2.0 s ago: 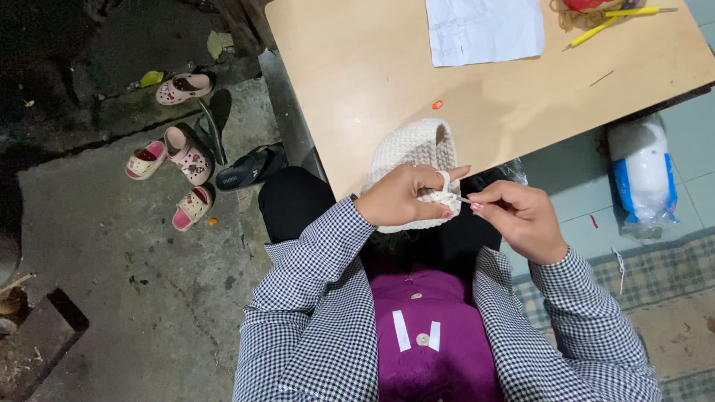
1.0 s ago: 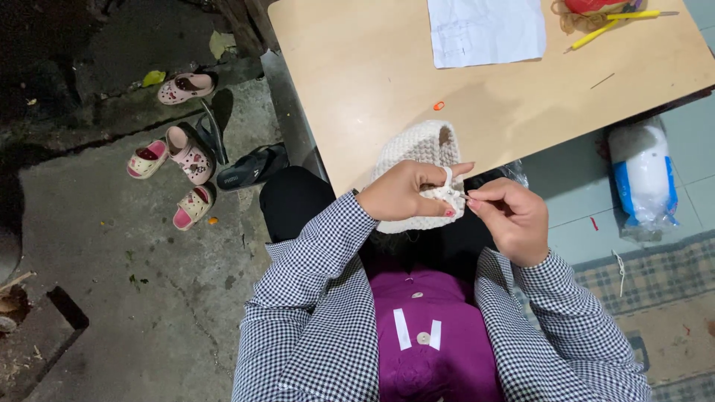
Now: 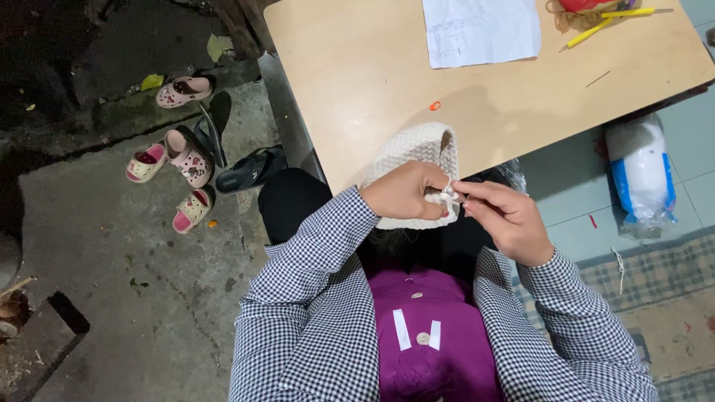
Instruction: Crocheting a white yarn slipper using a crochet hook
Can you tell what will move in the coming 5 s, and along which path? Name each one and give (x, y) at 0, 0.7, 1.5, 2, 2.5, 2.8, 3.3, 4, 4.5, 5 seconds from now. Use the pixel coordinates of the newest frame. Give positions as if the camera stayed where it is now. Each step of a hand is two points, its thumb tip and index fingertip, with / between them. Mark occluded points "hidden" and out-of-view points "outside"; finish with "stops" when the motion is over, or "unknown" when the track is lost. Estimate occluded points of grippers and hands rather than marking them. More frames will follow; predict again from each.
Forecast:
white crocheted slipper: (418, 156) (420, 158) (416, 159) (412, 162) (400, 149) (399, 149) (414, 187) (497, 94) (486, 116) (488, 122)
pink-handled crochet hook: (467, 199) (472, 194) (470, 196) (466, 203) (463, 185) (462, 183) (454, 176) (540, 84) (517, 118) (484, 160)
white yarn strand: (449, 185) (453, 180) (458, 171) (460, 169) (446, 145) (446, 148) (425, 156) (314, 158) (328, 206) (328, 206)
left hand: (449, 214)/(451, 206) (455, 208)/(436, 200) (460, 211)/(466, 176) (452, 211)/(462, 180) (451, 191)/(463, 136) (454, 190)/(473, 135) (429, 162)/(429, 166) (296, 165)/(304, 168) (322, 187)/(319, 177) (453, 160)/(470, 132)
right hand: (465, 203)/(454, 185) (479, 203)/(474, 183) (472, 200)/(464, 182) (464, 207)/(455, 180) (465, 191)/(456, 167) (463, 190)/(451, 166) (460, 182)/(441, 162) (552, 100)/(537, 68) (518, 125)/(503, 104) (487, 164)/(473, 148)

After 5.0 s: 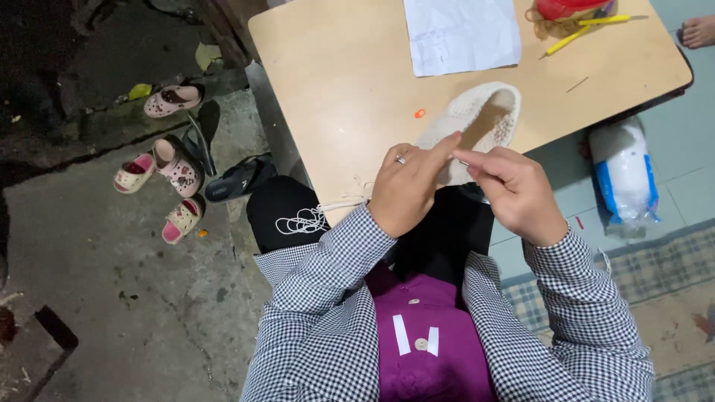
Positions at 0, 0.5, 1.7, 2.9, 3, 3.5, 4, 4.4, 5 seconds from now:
white crocheted slipper: (471, 128) (465, 160) (452, 173) (458, 171) (459, 171) (453, 172) (454, 169) (451, 169) (447, 171)
pink-handled crochet hook: (468, 165) (458, 180) (479, 179) (522, 199) (509, 200) (509, 173) (510, 167) (510, 158) (481, 175)
white yarn strand: (306, 219) (306, 219) (451, 176) (453, 176) (454, 173) (447, 147) (446, 141) (442, 147) (432, 154)
left hand: (439, 166)/(454, 139) (423, 165)/(431, 173) (460, 199)/(454, 188) (461, 196)/(460, 192) (458, 191)/(460, 188) (440, 144)/(455, 153) (454, 154)/(458, 128) (457, 176)/(457, 147) (448, 176)/(452, 166)
right hand: (472, 170)/(457, 154) (467, 183)/(453, 174) (493, 181)/(469, 172) (488, 203)/(494, 160) (468, 205)/(476, 162) (470, 176)/(470, 162) (475, 167)/(472, 154) (505, 165)/(510, 154) (488, 179)/(492, 167)

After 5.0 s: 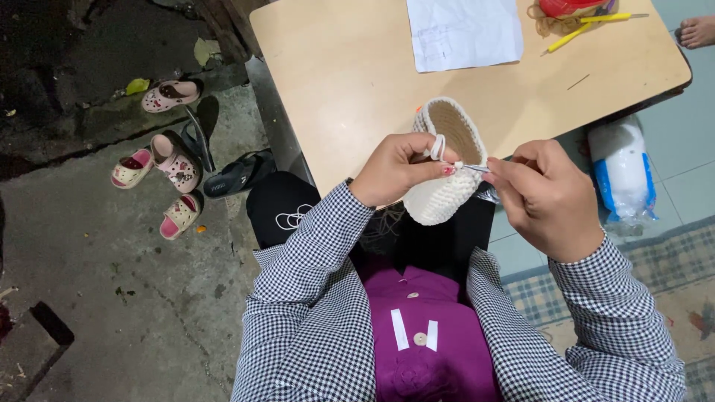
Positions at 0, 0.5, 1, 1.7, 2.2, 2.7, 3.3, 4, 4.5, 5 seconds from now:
white crocheted slipper: (450, 165) (452, 168) (455, 167) (458, 165) (453, 162) (450, 171) (451, 165) (456, 172) (462, 171) (467, 154)
pink-handled crochet hook: (485, 170) (486, 176) (483, 175) (505, 165) (500, 159) (491, 151) (497, 145) (492, 156) (516, 181) (522, 188)
white yarn strand: (438, 146) (444, 152) (449, 150) (440, 135) (400, 115) (441, 148) (449, 117) (475, 134) (486, 156) (492, 155)
left hand: (451, 171)/(456, 160) (457, 176)/(464, 167) (467, 171)/(472, 163) (431, 137)/(447, 149) (371, 106)/(383, 129) (461, 170)/(490, 112) (439, 140)/(453, 126) (465, 155)/(487, 132) (464, 170)/(503, 150) (478, 174)/(505, 148)
right hand: (492, 173)/(496, 162) (493, 178)/(497, 167) (485, 174)/(484, 167) (482, 176)/(480, 163) (479, 173)/(474, 165) (471, 167)/(464, 161) (481, 155)/(497, 129) (498, 162)/(483, 149) (550, 187)/(492, 176) (537, 199)/(496, 173)

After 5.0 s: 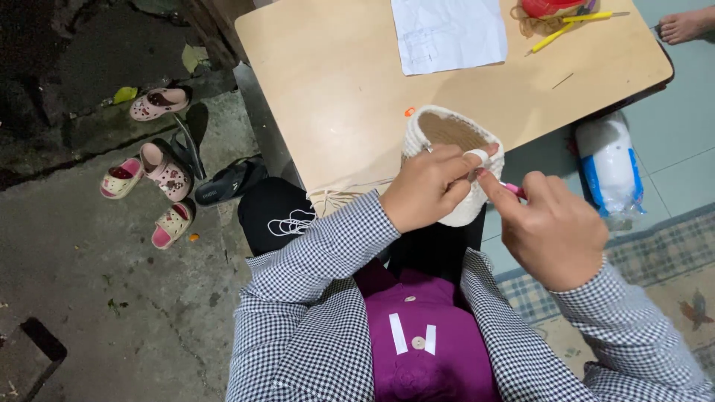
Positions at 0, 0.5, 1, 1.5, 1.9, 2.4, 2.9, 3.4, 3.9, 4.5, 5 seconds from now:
white crocheted slipper: (455, 156) (440, 152) (452, 151) (464, 171) (444, 162) (443, 185) (442, 172) (439, 176) stops
pink-handled crochet hook: (509, 189) (477, 188) (477, 178) (499, 173) (489, 175) (486, 181) (496, 194) (500, 193) (488, 196) stops
white yarn strand: (479, 156) (460, 157) (462, 145) (469, 138) (460, 136) (458, 148) (467, 164) (462, 163) (466, 170) stops
left hand: (467, 176)/(492, 149) (452, 173)/(472, 145) (457, 166)/(474, 137) (480, 170)/(488, 158) (478, 183)/(469, 167) (462, 184)/(457, 173) (436, 181)/(453, 184) (463, 191)/(485, 161) (473, 201)/(467, 188) (467, 182)/(491, 169) (456, 180)/(473, 191)
right hand: (525, 200)/(484, 174) (480, 188)/(483, 178) (477, 179)/(487, 174) (501, 176)/(501, 167) (490, 178)/(490, 169) (500, 192)/(487, 179) (542, 220)/(499, 192) (491, 202)/(489, 183) (490, 201)/(475, 183) (501, 206)/(475, 185) (498, 204)/(474, 185)

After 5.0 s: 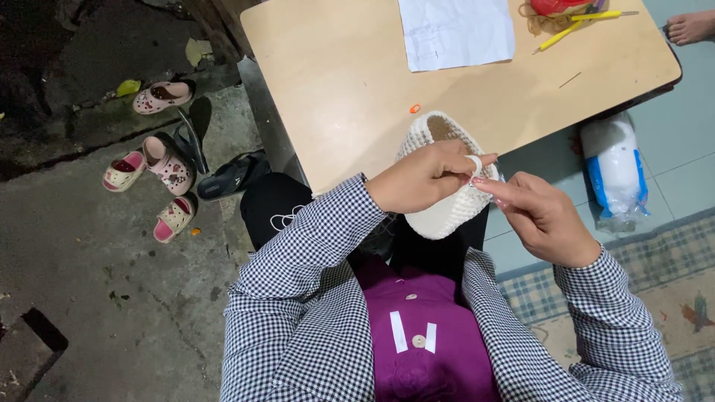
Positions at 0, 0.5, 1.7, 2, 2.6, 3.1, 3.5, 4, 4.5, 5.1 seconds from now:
white crocheted slipper: (444, 175) (444, 173) (449, 177) (449, 177) (446, 166) (438, 160) (442, 160) (450, 163) stops
pink-handled crochet hook: (492, 194) (495, 192) (513, 194) (509, 196) (500, 190) (478, 201) (475, 186) (491, 192) (501, 188) (491, 192)
white yarn strand: (475, 164) (474, 159) (483, 160) (485, 155) (481, 148) (459, 145) (451, 135) (462, 144) (473, 146) (472, 159)
left hand: (461, 178)/(478, 188) (463, 176)/(471, 181) (457, 184)/(463, 191) (462, 181)/(469, 183) (484, 181)/(486, 165) (467, 170)/(463, 166) (464, 181)/(467, 155) (470, 190)/(466, 168) (467, 177)/(470, 168) (461, 190)/(464, 183)
right hand: (503, 202)/(479, 183) (495, 200)/(481, 175) (521, 190)/(478, 186) (508, 199)/(480, 185) (501, 194)/(483, 180) (477, 190)/(492, 166) (475, 190)/(493, 169) (493, 198)/(490, 185) (522, 202)/(505, 195) (491, 200)/(482, 183)

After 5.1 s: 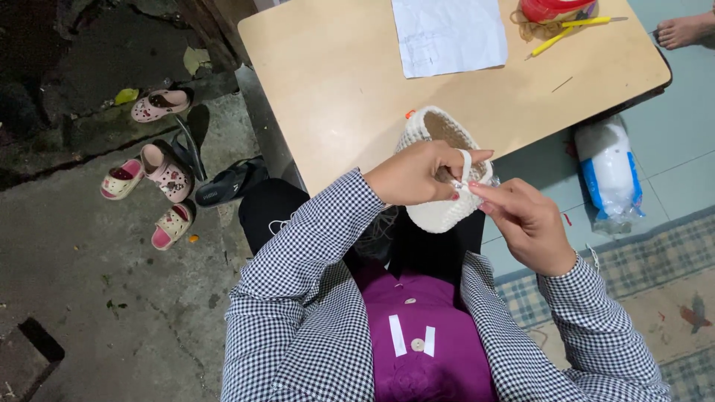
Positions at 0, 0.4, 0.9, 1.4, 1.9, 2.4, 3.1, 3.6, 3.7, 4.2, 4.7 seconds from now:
white crocheted slipper: (442, 169) (439, 174) (442, 168) (444, 169) (444, 171) (446, 173) (439, 160) (442, 171) (442, 172) (434, 177) (430, 179)
pink-handled crochet hook: (485, 195) (479, 204) (494, 192) (494, 193) (495, 194) (495, 194) (473, 189) (490, 193) (490, 193) (504, 199) (501, 206)
white yarn strand: (466, 163) (466, 178) (473, 161) (473, 161) (468, 162) (467, 164) (451, 145) (455, 149) (457, 151) (467, 161) (468, 175)
left hand: (455, 194)/(458, 187) (445, 206)/(448, 201) (473, 201)/(467, 188) (472, 197)/(495, 168) (470, 192)/(498, 151) (472, 194)/(501, 151) (469, 190)/(475, 154) (462, 197)/(486, 153) (463, 199)/(491, 155) (445, 200)/(496, 154) (433, 202)/(501, 170)
right hand: (485, 203)/(476, 187) (492, 211)/(467, 203) (494, 198)/(483, 172) (492, 197)/(479, 173) (488, 198)/(479, 183) (487, 198)/(481, 181) (474, 195)/(506, 172) (498, 199)/(483, 188) (505, 201)/(487, 187) (514, 201)/(498, 198) (508, 208)/(496, 207)

